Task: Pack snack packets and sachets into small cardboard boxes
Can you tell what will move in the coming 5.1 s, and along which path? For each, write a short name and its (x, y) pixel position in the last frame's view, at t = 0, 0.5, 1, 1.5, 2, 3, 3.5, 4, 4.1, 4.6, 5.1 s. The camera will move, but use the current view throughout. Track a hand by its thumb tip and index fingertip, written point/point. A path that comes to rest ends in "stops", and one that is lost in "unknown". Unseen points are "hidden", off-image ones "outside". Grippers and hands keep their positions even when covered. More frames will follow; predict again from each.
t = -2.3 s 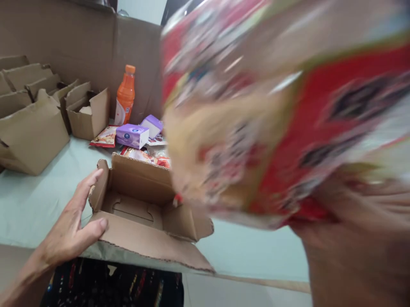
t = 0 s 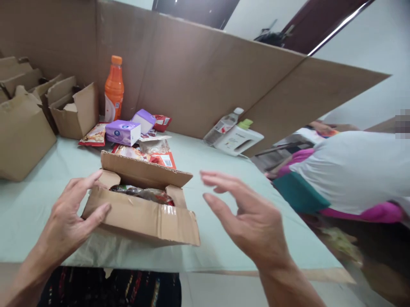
small cardboard box: (142, 203) (141, 206) (160, 205) (281, 189) (268, 159) (271, 160) stops
small cardboard box: (22, 136) (22, 136) (22, 136) hidden hidden (9, 145) (61, 178) (107, 209) (111, 211) (131, 206) (138, 213)
orange and white Squirrels snack pouch: (160, 154) (160, 154) (160, 154) (160, 154) (160, 154) (160, 154) (160, 154) (160, 154) (159, 157) (213, 202) (228, 219)
left hand: (104, 200)/(103, 171) (101, 197)/(116, 189) (114, 201)/(126, 186) (144, 218)/(149, 202) (143, 221)/(151, 206) outside unknown
right hand: (202, 192)/(194, 177) (174, 260)/(163, 200) (179, 243)/(172, 202) (298, 199)/(306, 190) (270, 157)/(294, 158) (136, 243)/(125, 224) (176, 206)/(167, 192) (166, 153)/(169, 153) (163, 154)/(165, 155) (228, 203)/(227, 204) unknown

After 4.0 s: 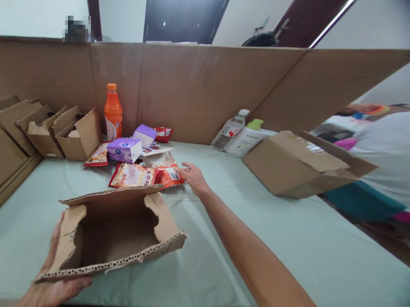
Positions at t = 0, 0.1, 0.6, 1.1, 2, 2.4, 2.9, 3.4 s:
small cardboard box: (115, 232) (119, 234) (140, 228) (138, 244) (138, 244) (147, 252) (136, 238) (133, 236)
orange and white Squirrels snack pouch: (165, 171) (165, 171) (232, 222) (250, 247) hidden (175, 189) (142, 217) hidden
left hand: (85, 263)/(59, 217) (86, 261)/(63, 215) (104, 260)/(88, 208) outside/(84, 281) unknown
right hand: (172, 167)/(176, 166) (169, 169)/(172, 169) (249, 223)/(249, 224) unknown

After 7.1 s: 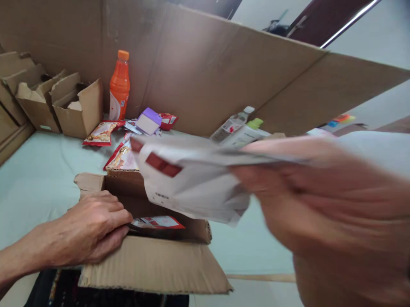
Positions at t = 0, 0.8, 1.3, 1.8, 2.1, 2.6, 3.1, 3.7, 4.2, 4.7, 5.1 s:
small cardboard box: (151, 230) (143, 223) (146, 220) (149, 229) (146, 225) (144, 222) (140, 211) (145, 209) (145, 208) (131, 209) (225, 225)
white sachet with brown squares: (192, 179) (146, 215) (146, 215) (146, 215) (146, 215) (146, 215) (146, 215) (146, 215) hidden hidden hidden
white sachet with brown squares: hidden (146, 146) (146, 147) (240, 180) (139, 190) (128, 203) (134, 206) (134, 206) hidden hidden hidden
left hand: (126, 224)/(127, 235) (121, 240)/(118, 243) (127, 228)/(125, 241) (128, 230)/(120, 241) (120, 230)/(113, 241) (121, 229)/(114, 236) (64, 216)/(54, 182) (97, 223)/(103, 199) (102, 212)/(118, 196) (101, 209)/(123, 199) (142, 223)/(150, 193)
right hand: (213, 172)/(194, 175) (176, 149)/(166, 149) (163, 152)/(157, 150) (252, 179)/(219, 178) (163, 190)/(153, 198) (153, 205)/(146, 210) (177, 182)/(156, 176) (183, 186)/(174, 173) (180, 234)/(171, 197) (170, 241)/(153, 213) (251, 257)/(236, 226)

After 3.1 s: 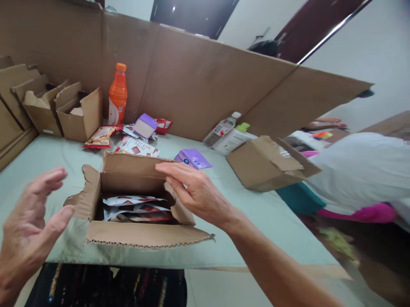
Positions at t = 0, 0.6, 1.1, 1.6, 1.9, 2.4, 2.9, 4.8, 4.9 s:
small cardboard box: (138, 203) (143, 203) (143, 203) (131, 206) (212, 215) (338, 208) (314, 211) stops
small cardboard box: (80, 113) (80, 113) (80, 113) (80, 113) (80, 113) (80, 113) (80, 113) (121, 210) (122, 214)
left hand: (71, 206)/(63, 175) (100, 213)/(105, 191) (104, 205)/(118, 191) (103, 203)/(122, 192) (140, 215)/(147, 187) (138, 225)/(150, 212) (134, 242)/(147, 225) unknown
right hand: (170, 177)/(152, 172) (176, 180)/(168, 170) (175, 224)/(165, 191) (165, 232)/(150, 206) (239, 246)/(224, 217) (336, 217)/(339, 211) unknown

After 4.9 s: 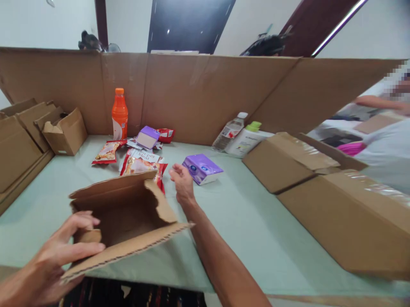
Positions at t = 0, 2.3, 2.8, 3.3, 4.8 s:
small cardboard box: (125, 223) hidden (157, 224) (138, 217) (152, 197)
purple tissue pack: (202, 169) (203, 168) (196, 182) (178, 216) (136, 212)
right hand: (169, 169)/(173, 166) (200, 171)/(209, 162) unknown

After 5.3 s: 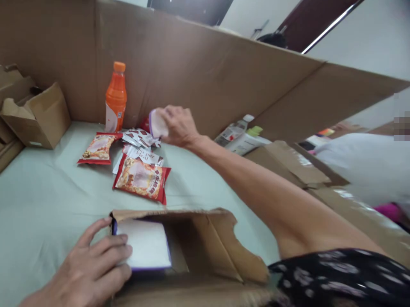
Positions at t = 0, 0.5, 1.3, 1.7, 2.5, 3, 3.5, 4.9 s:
small cardboard box: (183, 256) (166, 267) (167, 256) (177, 270) (176, 258) (172, 259) (176, 264) (190, 267)
purple tissue pack: (142, 245) (141, 245) (140, 246) (124, 236) (141, 246) (137, 246) (141, 248) (149, 255)
purple tissue pack: (159, 124) (300, 296) (280, 280) (200, 291) (232, 267) (197, 247) (194, 262) (211, 270)
left hand: (123, 277)/(134, 277) (118, 300)/(134, 285) (114, 295)/(130, 296) (113, 300)/(126, 302) (120, 296)/(128, 297) (115, 296)/(126, 300) (110, 298)/(122, 303) (117, 295)/(131, 288)
right hand: (162, 134)/(157, 113) outside/(284, 201) outside/(356, 239) outside/(189, 258) (259, 271)/(213, 250) (216, 255)/(185, 239) (213, 261)/(197, 261) (247, 295)/(266, 279)

